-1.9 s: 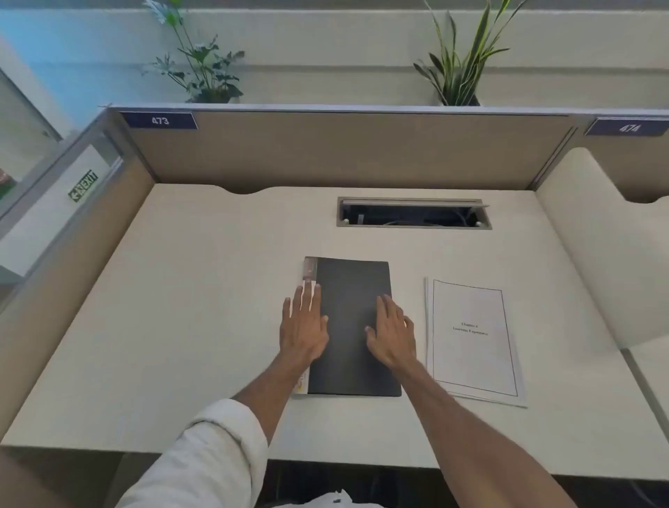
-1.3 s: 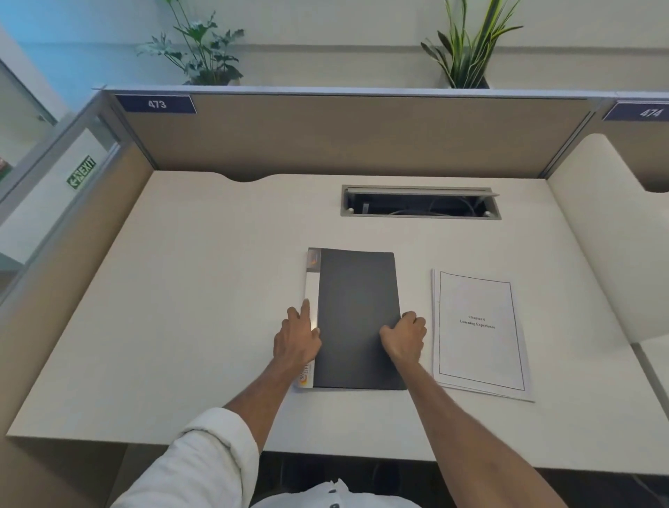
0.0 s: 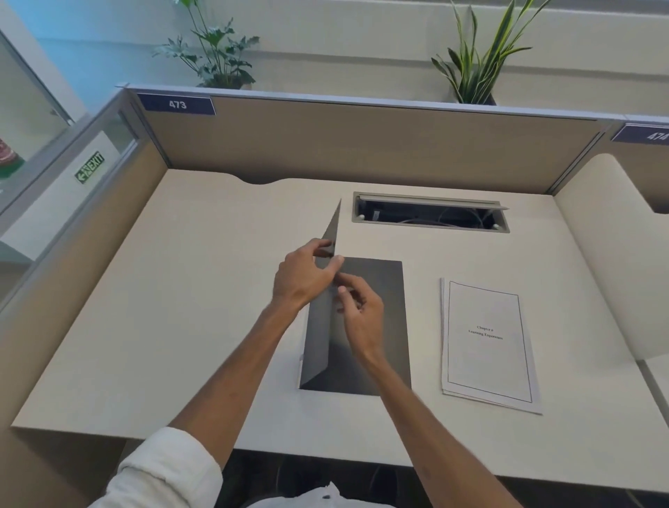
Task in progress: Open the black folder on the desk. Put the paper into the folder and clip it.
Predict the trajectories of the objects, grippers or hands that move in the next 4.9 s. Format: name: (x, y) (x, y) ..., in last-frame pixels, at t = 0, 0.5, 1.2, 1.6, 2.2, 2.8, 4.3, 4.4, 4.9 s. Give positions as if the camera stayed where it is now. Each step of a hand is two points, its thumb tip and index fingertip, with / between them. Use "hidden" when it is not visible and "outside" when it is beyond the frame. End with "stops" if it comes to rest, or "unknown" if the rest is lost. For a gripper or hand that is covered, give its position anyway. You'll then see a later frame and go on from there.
black folder: (350, 319) (311, 319) (306, 318) stops
left hand: (343, 253)/(330, 240) (233, 273)/(229, 238) (231, 306)/(213, 284) (267, 310)/(256, 283) (315, 321)/(307, 288) (319, 320)/(309, 289) (313, 288)/(319, 268) (313, 289)/(319, 268) (344, 293)/(345, 269)
right hand: (343, 288)/(334, 276) (289, 341)/(289, 304) (275, 346)/(274, 316) (319, 325)/(321, 296) (343, 323)/(349, 295) (343, 323)/(350, 295) (343, 322)/(350, 295) (342, 322)/(350, 295) (377, 326)/(386, 298)

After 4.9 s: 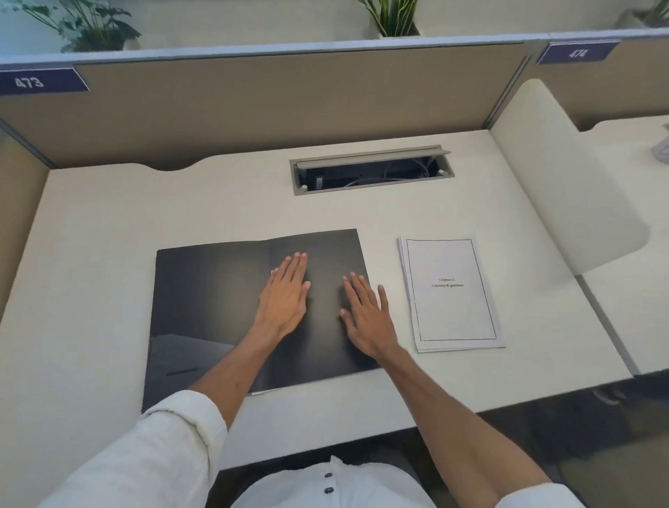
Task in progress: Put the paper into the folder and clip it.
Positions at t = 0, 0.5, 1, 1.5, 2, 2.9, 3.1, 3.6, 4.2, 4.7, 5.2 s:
stack of white printed paper: (448, 290) (448, 290) (451, 291) (453, 291) (424, 273) (330, 298) (326, 300) stops
left hand: (304, 280)/(299, 253) (399, 291)/(393, 274) (422, 299)/(404, 283) (425, 303)/(407, 284) (377, 281)/(378, 288) (268, 328)/(273, 321) (270, 329)/(276, 324) (273, 332)/(278, 328) (279, 339)/(287, 343) (282, 342)/(288, 343) (287, 340)/(278, 334)
right hand: (346, 306)/(349, 275) (449, 299)/(448, 270) (492, 299)/(497, 291) (496, 289)/(494, 287) (467, 273)/(466, 269) (365, 294)/(366, 290) (360, 294)/(360, 289) (359, 289)/(371, 286) (366, 293)/(370, 287) (368, 294)/(367, 285) (366, 287)/(370, 279)

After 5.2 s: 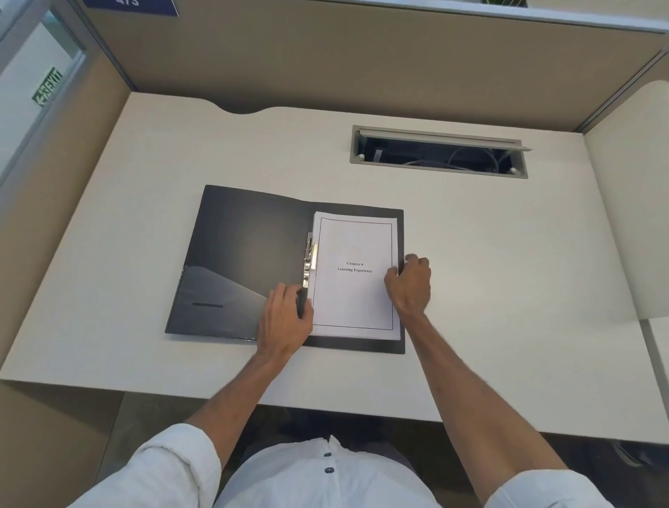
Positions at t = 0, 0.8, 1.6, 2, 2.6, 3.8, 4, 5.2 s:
left hand: (309, 301)/(302, 293) (328, 335)/(319, 280) (317, 303)/(300, 278) (315, 301)/(309, 295) (316, 309)/(310, 303) (301, 250)/(310, 225) (300, 246)/(309, 227) (306, 276)/(296, 243)
right hand: (399, 271)/(406, 264) (359, 226)/(353, 217) (389, 241)/(388, 225) (402, 277)/(402, 273) (395, 277)/(400, 275) (341, 285)/(347, 252) stops

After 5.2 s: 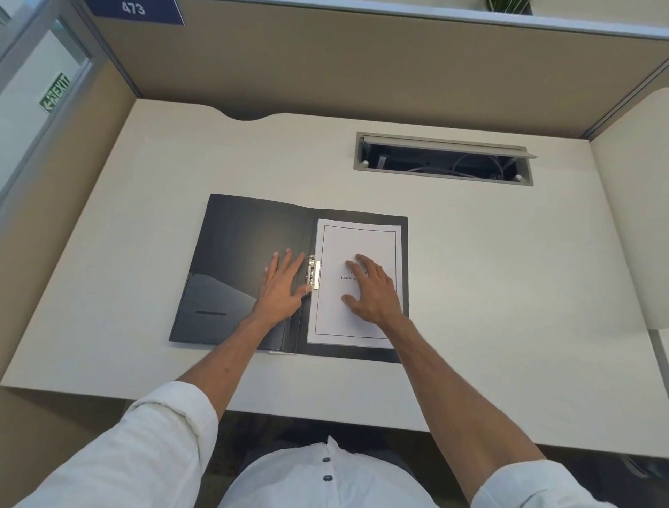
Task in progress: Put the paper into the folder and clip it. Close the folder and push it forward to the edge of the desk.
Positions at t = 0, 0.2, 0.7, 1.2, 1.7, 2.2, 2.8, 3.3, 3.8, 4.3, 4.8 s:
black folder: (299, 277) (299, 277) (299, 277) (299, 277) (296, 278) (302, 288) (362, 288) (368, 283) (363, 281) (356, 278) (313, 257)
left hand: (309, 284)/(300, 251) (311, 286)/(301, 251) (310, 287)/(301, 252) (245, 274)/(236, 250) (182, 272)/(181, 254) (192, 243)/(210, 230) (354, 285)/(356, 252) (347, 304)/(345, 273) (335, 305)/(324, 270) (326, 303)/(308, 267) (283, 278)/(272, 247)
right hand: (346, 295)/(352, 259) (345, 294)/(352, 260) (346, 294)/(352, 260) (306, 288)/(303, 257) (252, 302)/(250, 261) (257, 281)/(269, 248) (385, 255)/(375, 258) (413, 309)/(417, 282) (399, 311)/(405, 280) (379, 305)/(398, 278) (335, 276)/(350, 249)

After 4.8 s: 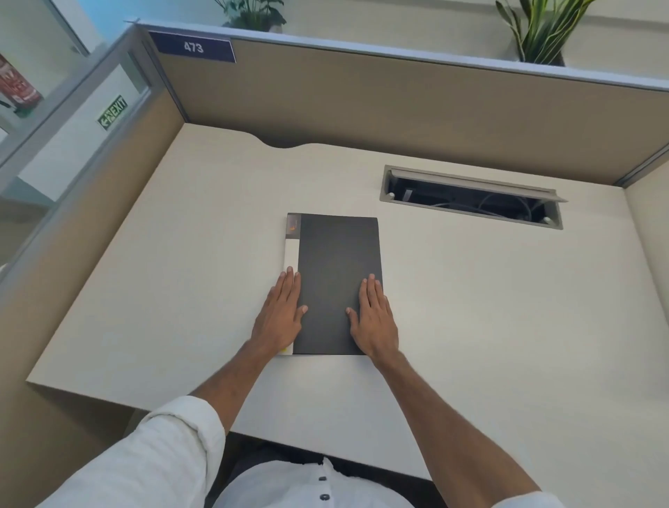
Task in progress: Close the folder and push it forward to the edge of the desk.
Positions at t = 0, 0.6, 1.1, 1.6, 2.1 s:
black folder: (332, 283) (320, 233) (327, 203) (332, 189) (332, 187)
left hand: (302, 301)/(294, 270) (291, 249)/(288, 222) (299, 216)/(298, 193) (304, 202)/(303, 180) (305, 200)/(305, 178)
right hand: (354, 304)/(370, 278) (338, 255)/(344, 233) (341, 223)/(349, 204) (345, 209)/(352, 191) (344, 207)/(353, 190)

